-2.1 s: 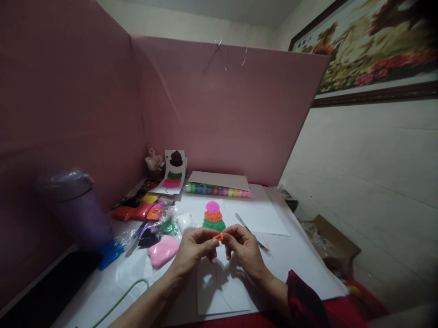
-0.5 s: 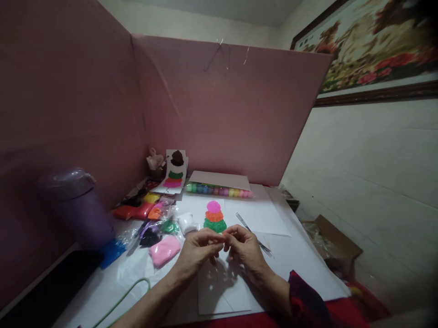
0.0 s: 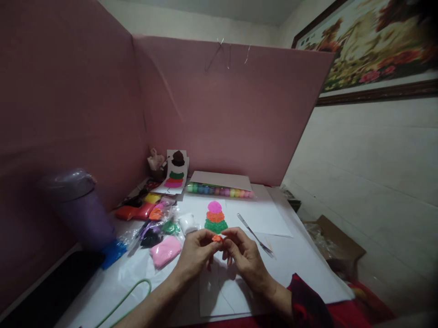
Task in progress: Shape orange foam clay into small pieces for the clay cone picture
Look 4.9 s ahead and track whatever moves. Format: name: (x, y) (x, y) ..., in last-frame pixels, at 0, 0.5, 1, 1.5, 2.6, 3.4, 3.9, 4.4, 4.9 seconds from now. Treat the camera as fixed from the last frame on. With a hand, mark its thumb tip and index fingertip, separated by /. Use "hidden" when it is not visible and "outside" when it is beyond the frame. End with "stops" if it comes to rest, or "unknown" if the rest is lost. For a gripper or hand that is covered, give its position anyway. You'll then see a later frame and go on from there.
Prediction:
small piece of orange foam clay: (217, 239) (223, 243) (222, 243) (221, 238) (220, 249) (221, 238) (221, 243) stops
left hand: (224, 240)/(221, 244) (224, 238)/(222, 242) (224, 237)/(220, 242) (223, 237)/(219, 239) (222, 240)/(219, 244) (220, 238)/(217, 235) (222, 238)/(221, 247) (222, 240)/(220, 244) (223, 241)/(220, 243)
right hand: (225, 241)/(222, 237) (222, 244)/(222, 245) (223, 246)/(220, 244) (224, 239)/(224, 241) (221, 250)/(220, 247) (221, 246)/(222, 239) (222, 245)/(222, 245) (224, 246)/(223, 243) (224, 245)/(226, 248)

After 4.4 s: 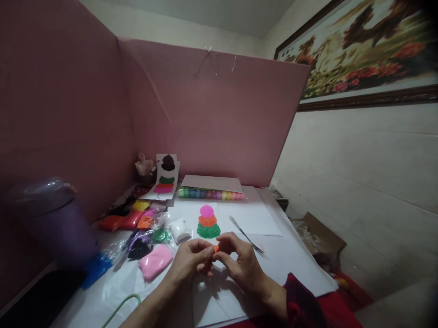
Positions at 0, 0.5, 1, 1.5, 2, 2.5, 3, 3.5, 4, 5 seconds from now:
left hand: (216, 246)/(214, 250) (217, 247)/(214, 249) (217, 246)/(217, 243) (217, 244)/(217, 251) (218, 247)/(215, 250) (217, 246)/(216, 239) (216, 243)/(216, 252) (217, 247)/(215, 251) (217, 249)/(217, 248) (218, 247)/(217, 247)
right hand: (218, 252)/(216, 249) (217, 251)/(219, 254) (218, 248)/(215, 247) (218, 253)/(216, 252) (218, 252)/(218, 254) (219, 246)/(219, 242) (218, 252)/(216, 251) (218, 254)/(217, 255) (221, 241)/(220, 243) (217, 254)/(215, 248)

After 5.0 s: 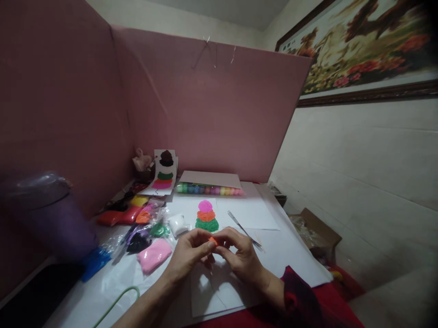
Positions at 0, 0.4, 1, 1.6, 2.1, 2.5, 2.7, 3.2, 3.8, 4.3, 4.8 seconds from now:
right hand: (215, 247)/(213, 241) (216, 247)/(213, 246) (216, 246)/(214, 243) (218, 247)/(215, 245) (218, 238)/(219, 240) (220, 234)/(219, 235) (219, 237)/(214, 237) (216, 243)/(215, 241) (216, 247)/(213, 245) (216, 249)/(213, 246) (220, 233)/(220, 233)

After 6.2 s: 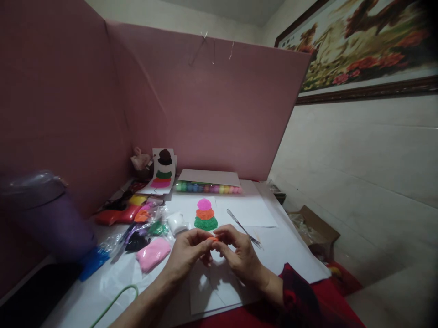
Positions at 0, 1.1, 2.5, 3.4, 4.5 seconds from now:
right hand: (215, 243)/(214, 240) (214, 242)/(211, 241) (217, 234)/(219, 235) (214, 246)/(213, 240) (217, 235)/(215, 237)

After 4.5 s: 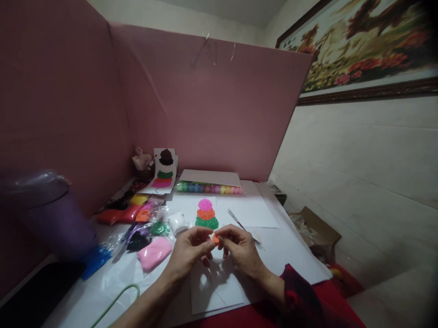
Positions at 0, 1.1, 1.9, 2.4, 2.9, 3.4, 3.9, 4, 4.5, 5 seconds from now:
left hand: (217, 239)/(216, 235) (216, 237)/(213, 243) (217, 241)/(214, 235) (214, 235)/(213, 241) (215, 238)/(212, 244) (215, 240)/(213, 240) (211, 234)/(209, 234) (212, 235)/(210, 236) (217, 239)/(214, 244) (214, 237)/(212, 240)
right hand: (218, 235)/(216, 236) (216, 245)/(215, 247) (219, 232)/(216, 236) (214, 245)/(212, 240) (216, 245)/(213, 244) (216, 247)/(214, 245) (218, 233)/(220, 233) (216, 238)/(218, 234) (214, 248)/(214, 241) (216, 246)/(213, 245)

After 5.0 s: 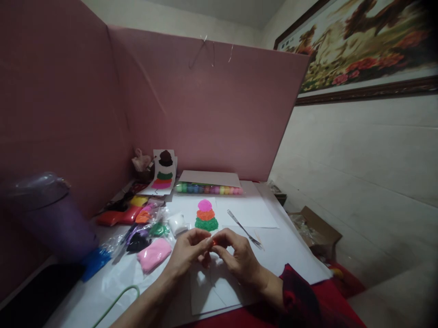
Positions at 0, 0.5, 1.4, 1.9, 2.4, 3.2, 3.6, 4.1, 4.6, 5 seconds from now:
small piece of orange foam clay: (214, 243) (213, 235) (214, 241) (217, 245) (215, 230) (215, 237) (210, 224) (214, 236) stops
left hand: (214, 238)/(212, 240) (211, 235)/(209, 236) (215, 236)/(213, 244) (218, 241)/(213, 249) (209, 231)/(207, 233) (214, 235)/(214, 238) (200, 222)/(198, 217) (215, 234)/(217, 235) (213, 231)/(212, 239) (216, 237)/(217, 231)
right hand: (215, 247)/(212, 245) (216, 235)/(217, 234) (214, 247)/(212, 245) (214, 249)/(218, 248) (223, 227)/(223, 229) (217, 238)/(220, 240) (227, 225)/(224, 224) (218, 239)/(215, 234) (218, 239)/(218, 239) (219, 238)/(216, 236)

